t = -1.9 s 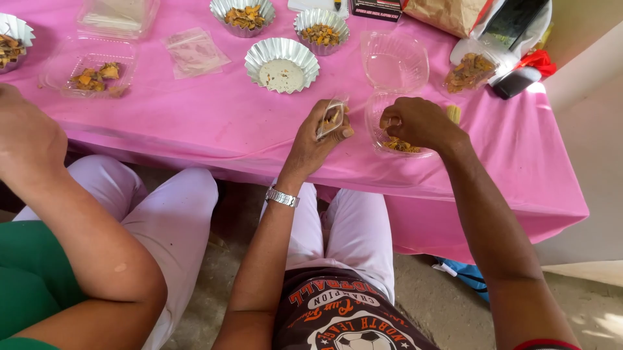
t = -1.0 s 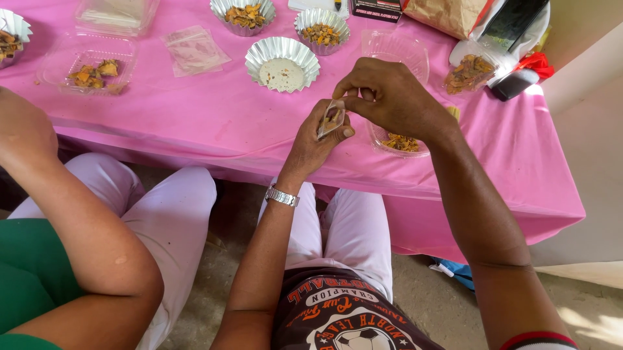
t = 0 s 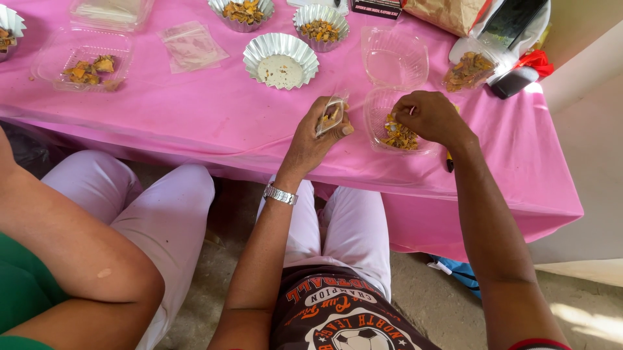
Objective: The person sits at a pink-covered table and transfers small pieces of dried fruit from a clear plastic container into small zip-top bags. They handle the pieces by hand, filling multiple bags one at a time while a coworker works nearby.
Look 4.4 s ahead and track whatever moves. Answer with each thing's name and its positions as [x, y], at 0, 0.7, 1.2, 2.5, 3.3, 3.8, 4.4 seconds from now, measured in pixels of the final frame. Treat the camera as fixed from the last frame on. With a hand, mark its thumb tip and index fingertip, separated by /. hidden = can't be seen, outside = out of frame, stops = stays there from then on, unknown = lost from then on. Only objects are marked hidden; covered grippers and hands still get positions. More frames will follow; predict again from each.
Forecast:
right hand: [396, 117]/[398, 115] [347, 94]/[342, 95] [392, 90]/[388, 86] [343, 92]/[340, 95] [401, 121]/[398, 117] [405, 113]/[400, 108] [402, 116]/[403, 114]

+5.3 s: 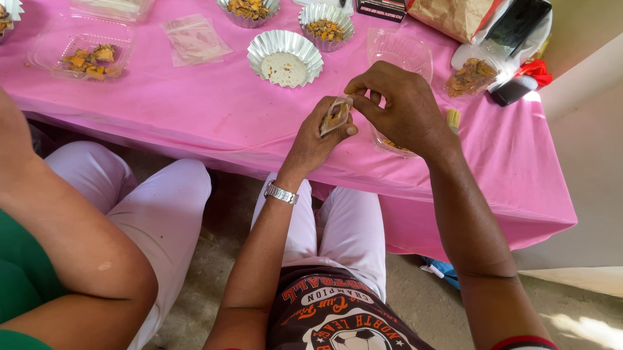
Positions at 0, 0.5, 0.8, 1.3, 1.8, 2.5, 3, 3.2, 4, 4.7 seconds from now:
right hand: [353, 96]/[350, 95] [401, 112]/[396, 109] [405, 120]/[400, 121] [398, 112]/[396, 105] [345, 99]/[345, 99] [353, 98]/[353, 98] [401, 127]/[400, 125] [396, 132]/[399, 128] [357, 99]/[357, 98] [401, 101]/[398, 102]

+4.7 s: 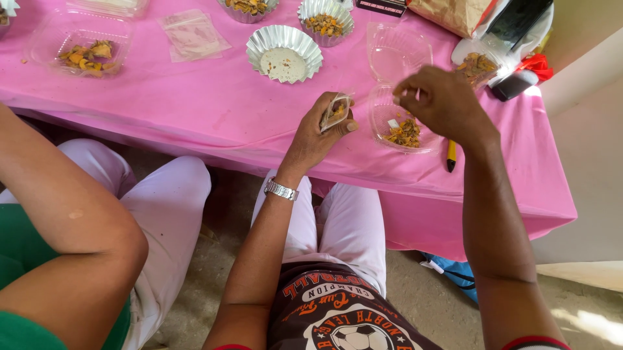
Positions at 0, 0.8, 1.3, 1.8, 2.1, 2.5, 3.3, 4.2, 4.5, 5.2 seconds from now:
orange dried fruit slice: hidden hidden hidden hidden [394, 124] [377, 91] [337, 107] hidden hidden hidden
orange dried fruit slice: hidden hidden hidden hidden hidden hidden hidden [385, 114] [375, 86] [339, 102]
right hand: [400, 96]/[396, 96] [396, 135]/[403, 130] [402, 121]/[407, 115] [402, 128]/[402, 120] [401, 125]/[403, 119] [395, 88]/[393, 92] [374, 83]/[368, 78] [391, 115]/[390, 111] [371, 74]/[363, 67] [342, 93]/[345, 91]

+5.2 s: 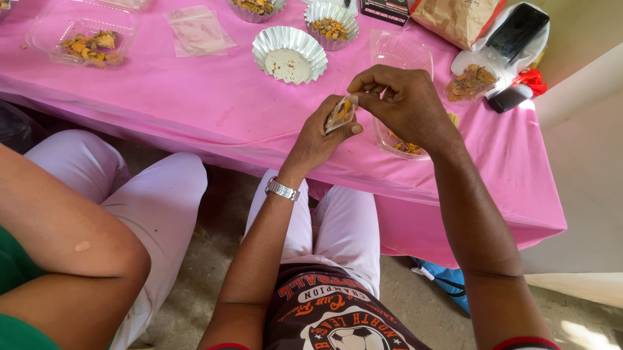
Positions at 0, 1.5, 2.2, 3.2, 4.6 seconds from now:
small clear zip-top bag of dried fruit: [340, 114] [369, 137] [379, 141] [339, 103] [346, 102]
left hand: [362, 126]/[357, 107] [365, 115]/[396, 121] [389, 128]/[406, 147] [356, 106]/[354, 83] [365, 107]/[360, 83]
right hand: [350, 96]/[353, 94] [392, 125]/[368, 125] [406, 129]/[386, 128] [412, 127]/[418, 124] [414, 98]/[415, 89]

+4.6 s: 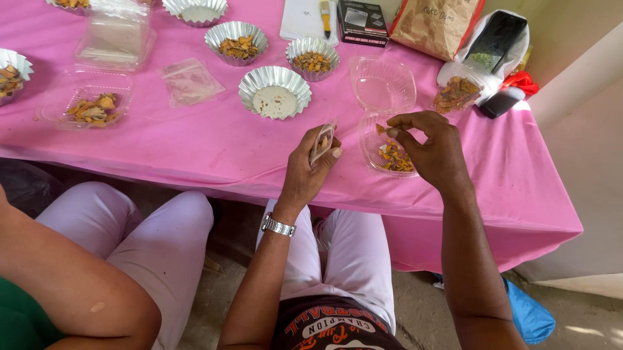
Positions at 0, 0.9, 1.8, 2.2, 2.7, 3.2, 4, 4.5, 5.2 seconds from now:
small dried fruit piece: [381, 128] [325, 125] hidden hidden hidden hidden hidden hidden hidden
small dried fruit piece: hidden hidden hidden hidden [382, 146] [358, 121] [328, 174] [328, 156] [326, 124]
right hand: [391, 132]/[389, 124] [329, 125]/[324, 120] [396, 149]/[391, 145] [392, 150]/[385, 143] [391, 146]/[385, 142] [367, 119]/[362, 114] [360, 132]/[358, 127] [334, 169]/[340, 171] [327, 121]/[326, 121]

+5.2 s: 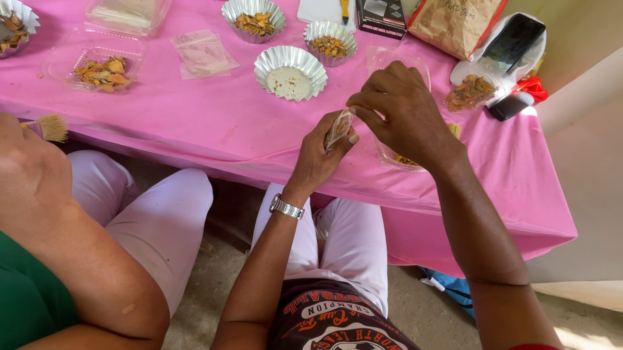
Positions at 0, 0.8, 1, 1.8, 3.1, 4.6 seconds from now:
small dried fruit piece: hidden hidden [405, 138] [351, 108] hidden hidden
right hand: [349, 107]/[349, 106] [401, 152]/[402, 144] [410, 142]/[409, 133] [354, 109]/[353, 101] [405, 139]/[405, 134] [418, 112]/[424, 114]

